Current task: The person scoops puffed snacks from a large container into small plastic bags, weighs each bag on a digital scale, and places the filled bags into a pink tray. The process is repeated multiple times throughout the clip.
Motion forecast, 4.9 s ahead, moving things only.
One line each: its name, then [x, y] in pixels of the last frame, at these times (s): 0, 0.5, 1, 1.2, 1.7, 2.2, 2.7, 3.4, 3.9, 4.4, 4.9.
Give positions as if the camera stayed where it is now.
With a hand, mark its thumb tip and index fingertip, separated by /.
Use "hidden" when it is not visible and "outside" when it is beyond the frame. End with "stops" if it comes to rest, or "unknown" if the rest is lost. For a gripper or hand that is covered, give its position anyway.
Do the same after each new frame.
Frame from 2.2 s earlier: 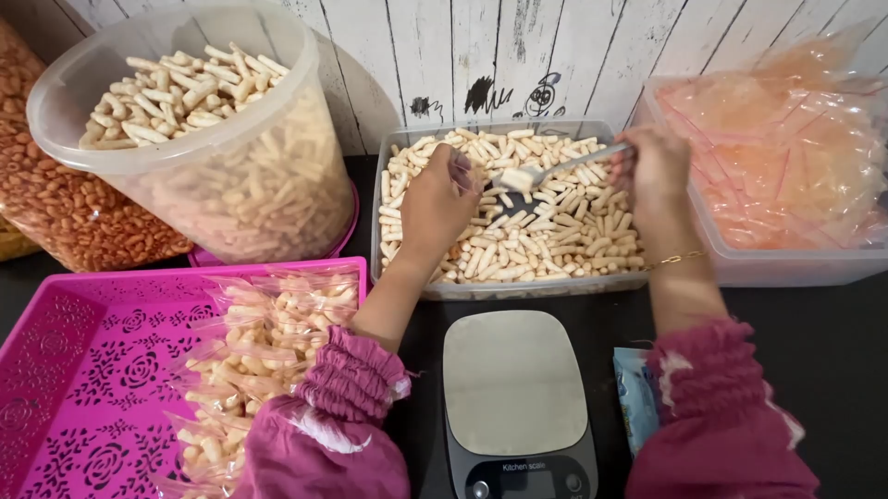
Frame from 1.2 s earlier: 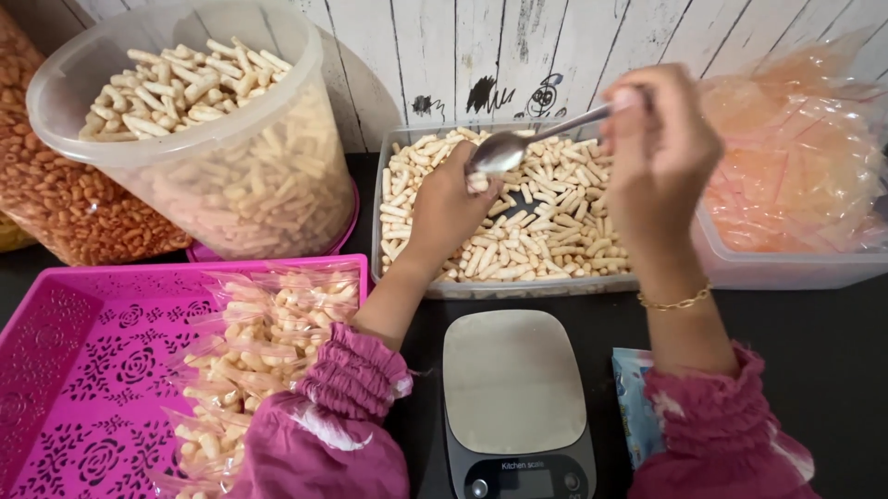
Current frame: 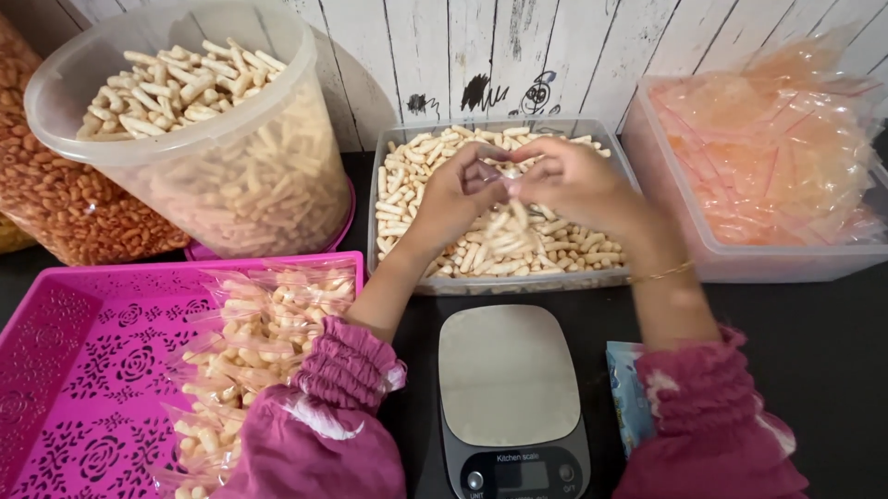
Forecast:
small clear plastic bag: [508, 219] [519, 169] [504, 383] [508, 372] [508, 408] [508, 408] [507, 383] [461, 385] [296, 386] [48, 482] [139, 320]
left hand: [514, 189]/[510, 155] [464, 157]/[470, 183] [523, 360]/[511, 345] [455, 356]/[458, 336] [376, 334]/[382, 329] [376, 349]/[379, 350] [396, 346]/[397, 336] [442, 373]/[444, 355] [15, 400]/[32, 348] outside [31, 403]/[45, 379]
right hand: [516, 200]/[507, 165] [565, 154]/[587, 168] [513, 359]/[523, 353] [526, 351]/[529, 331] [535, 378]/[544, 341] [517, 362]/[530, 331] [515, 345]/[520, 343] [470, 374]/[463, 358] [311, 362]/[303, 344] outside/[27, 488] [119, 325]/[122, 313]

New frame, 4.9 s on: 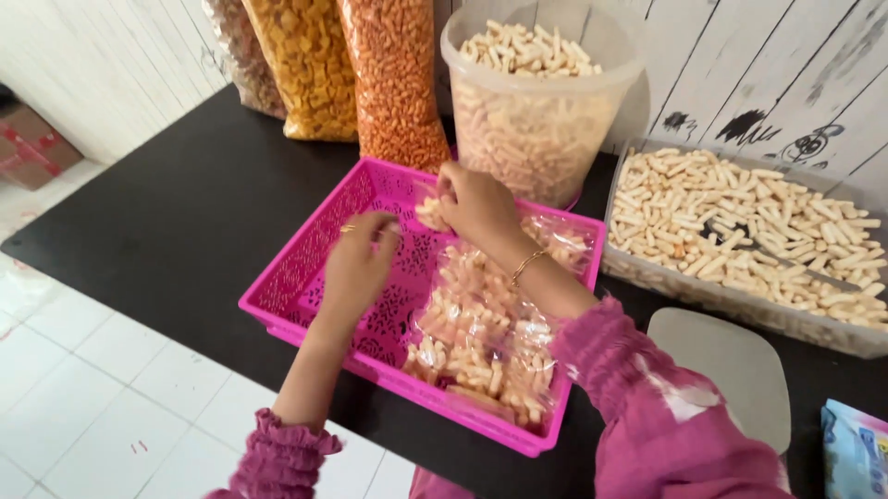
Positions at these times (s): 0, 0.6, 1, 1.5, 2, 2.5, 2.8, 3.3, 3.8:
small clear plastic bag: [433, 211] [466, 224] [466, 224] hidden hidden hidden hidden hidden hidden
small clear plastic bag: hidden hidden hidden hidden hidden outside outside outside [863, 138]
left hand: [398, 229]/[400, 220] [432, 224]/[434, 212] [435, 180]/[436, 174] outside outside outside outside outside [817, 123]/[819, 126]
right hand: [441, 205]/[442, 198] [475, 192]/[486, 182] [687, 228]/[694, 195] outside outside outside outside outside outside

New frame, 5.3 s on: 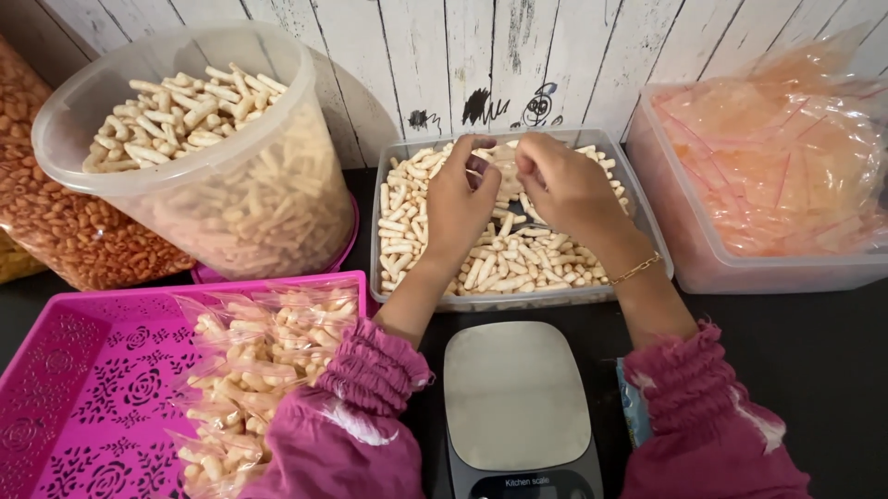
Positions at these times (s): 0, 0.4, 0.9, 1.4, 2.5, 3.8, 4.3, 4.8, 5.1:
metal spoon: [559, 228] [559, 228] [559, 228] [559, 228] [593, 194] [538, 135] [559, 181] [532, 189] [559, 158]
small clear plastic bag: [499, 166] [521, 179] [511, 189] [512, 198] [480, 182] [473, 181] [472, 179] [443, 165] [446, 168]
left hand: [497, 174]/[498, 146] [534, 223]/[527, 149] [550, 206]/[522, 180] [537, 214]/[522, 187] [500, 189]/[479, 179] [500, 187]/[484, 186] [505, 182]/[483, 176] [468, 162]/[450, 160] [468, 169]/[449, 168]
right hand: [523, 176]/[527, 169] [537, 175]/[515, 186] [523, 185]/[518, 178] [527, 211]/[528, 215] [603, 140]/[617, 156] [600, 96]/[576, 113] [583, 149]/[570, 164] [574, 151]/[557, 166] [632, 115]/[610, 132]

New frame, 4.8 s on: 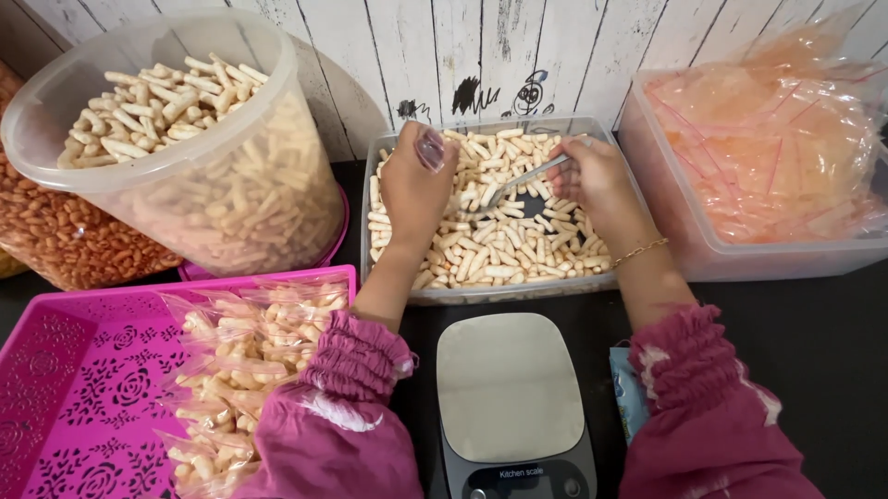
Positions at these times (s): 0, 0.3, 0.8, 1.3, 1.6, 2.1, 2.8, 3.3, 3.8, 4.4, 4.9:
metal spoon: [524, 179] [551, 147] [506, 148] [522, 135] [576, 156] [538, 168] [519, 147] [559, 160] [548, 167] [530, 140] [518, 134]
small clear plastic bag: [433, 155] [436, 158] [473, 176] [463, 176] [451, 165] [453, 167] [472, 179] [454, 180] [458, 176] [464, 170] [467, 177]
left hand: [458, 151]/[440, 150] [458, 158]/[439, 158] [502, 180]/[485, 176] [491, 172]/[478, 160] [472, 163]/[458, 166] [476, 174]/[456, 168] [492, 185]/[480, 181] [470, 140]/[454, 148] [471, 151]/[451, 155] [481, 182]/[460, 173] [504, 174]/[490, 147]
right hand: [567, 140]/[549, 155] [624, 101]/[603, 119] [531, 113]/[519, 127] [586, 90]/[559, 102] [624, 108]/[605, 125] [576, 147]/[560, 157] [550, 109]/[536, 128] [582, 133]/[576, 150] [601, 142]/[584, 151] [578, 98]/[563, 115] [565, 96]/[544, 114]

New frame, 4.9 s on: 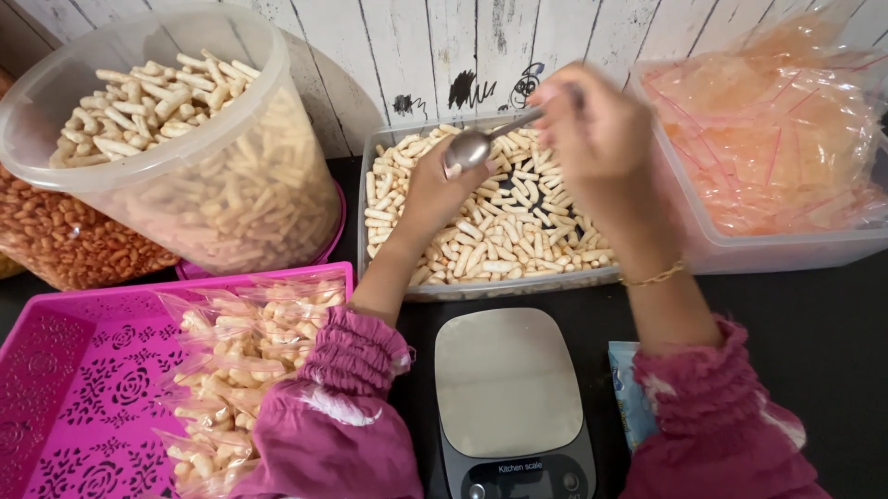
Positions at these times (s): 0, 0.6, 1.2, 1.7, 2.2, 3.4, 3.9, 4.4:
metal spoon: [508, 128] [542, 186] [533, 199] [526, 209] stops
small clear plastic bag: [461, 172] [475, 198] [486, 187] [491, 191] [513, 207] [504, 405] [507, 371] [481, 368]
left hand: [498, 169]/[483, 141] [477, 145]/[499, 140] [493, 154]/[492, 142] [490, 159]/[487, 141] [433, 103]/[474, 121] [418, 314]/[424, 297] [439, 336]/[446, 301] [463, 363]/[463, 352]
right hand: [556, 88]/[535, 107] [571, 176]/[563, 179] [481, 197]/[490, 164] [500, 162]/[503, 143] [536, 172]/[528, 156] [541, 356]/[536, 334] [508, 343]/[503, 333] [498, 349]/[493, 341]

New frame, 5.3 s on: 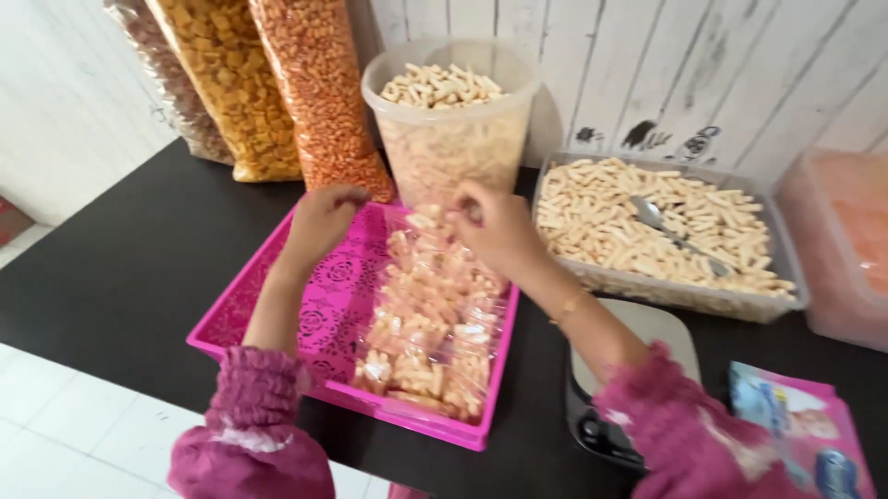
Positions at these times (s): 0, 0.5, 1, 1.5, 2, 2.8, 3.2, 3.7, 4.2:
small clear plastic bag: [430, 222] [397, 249] [410, 252] [410, 252] hidden hidden hidden hidden hidden
small clear plastic bag: hidden hidden hidden hidden hidden hidden outside [788, 181] [715, 174]
left hand: [349, 204]/[369, 194] [376, 258]/[377, 246] [395, 266]/[384, 250] [369, 218]/[364, 219] [856, 233]/[843, 219] outside outside [792, 189]/[780, 178] [722, 163]/[716, 166]
right hand: [451, 218]/[452, 205] [399, 245]/[399, 244] [396, 222]/[408, 224] [565, 217]/[571, 219] outside outside outside [820, 178]/[816, 173] [712, 163]/[723, 165]

